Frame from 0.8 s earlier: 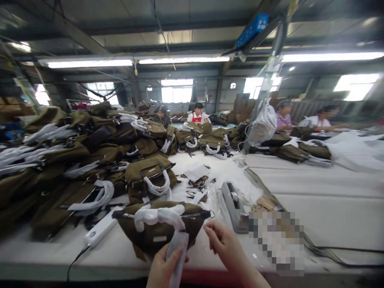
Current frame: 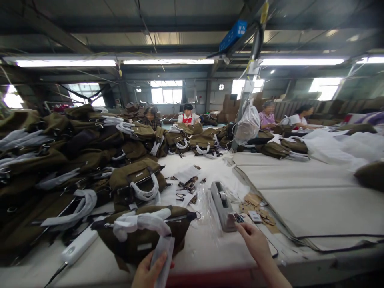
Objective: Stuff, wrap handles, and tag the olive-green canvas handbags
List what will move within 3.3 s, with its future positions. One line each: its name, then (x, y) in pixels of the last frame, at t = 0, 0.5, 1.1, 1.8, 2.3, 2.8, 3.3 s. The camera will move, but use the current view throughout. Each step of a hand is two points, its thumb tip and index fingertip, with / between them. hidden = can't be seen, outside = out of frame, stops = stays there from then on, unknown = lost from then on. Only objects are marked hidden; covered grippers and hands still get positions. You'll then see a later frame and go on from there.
white wrapping strip: (163, 258) (159, 271) (156, 275) outside (160, 277) (157, 263) (159, 261)
left hand: (166, 250)/(168, 258) (164, 250)/(167, 256) (158, 247)/(166, 259) unknown
right hand: (237, 223)/(237, 229) (187, 247)/(192, 259) (163, 245)/(173, 260) (165, 250)/(172, 269) (165, 274)/(166, 279) (147, 274)/(151, 285) (150, 269)/outside

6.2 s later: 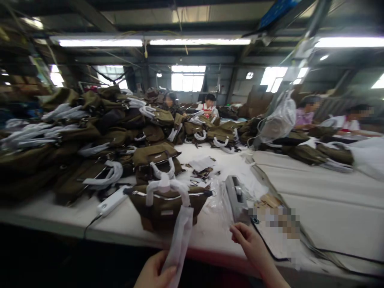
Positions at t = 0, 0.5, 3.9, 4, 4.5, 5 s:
olive-green canvas handbag: (156, 162) (156, 162) (156, 162) (156, 162) (149, 165) (173, 189)
right hand: (231, 228)/(233, 238) (172, 256)/(181, 268) (173, 196)/(175, 196) (163, 186)/(167, 188) (151, 144)/(151, 147) (160, 128)/(162, 133)

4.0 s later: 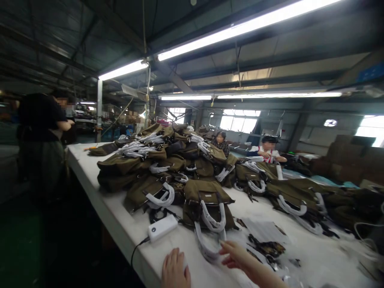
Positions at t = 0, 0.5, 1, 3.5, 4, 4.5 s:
olive-green canvas handbag: (208, 203) (205, 205) (247, 262) outside outside outside
right hand: (219, 242)/(222, 248) (216, 185)/(216, 189) (248, 181)/(248, 186) outside outside outside

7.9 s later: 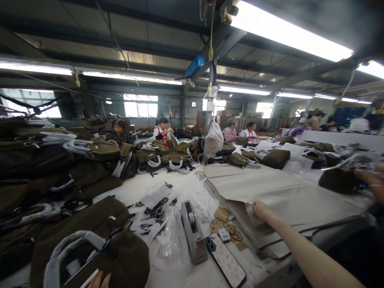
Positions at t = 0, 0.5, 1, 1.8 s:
large sheet of stuffing paper: hidden (275, 189) (263, 198) (247, 243)

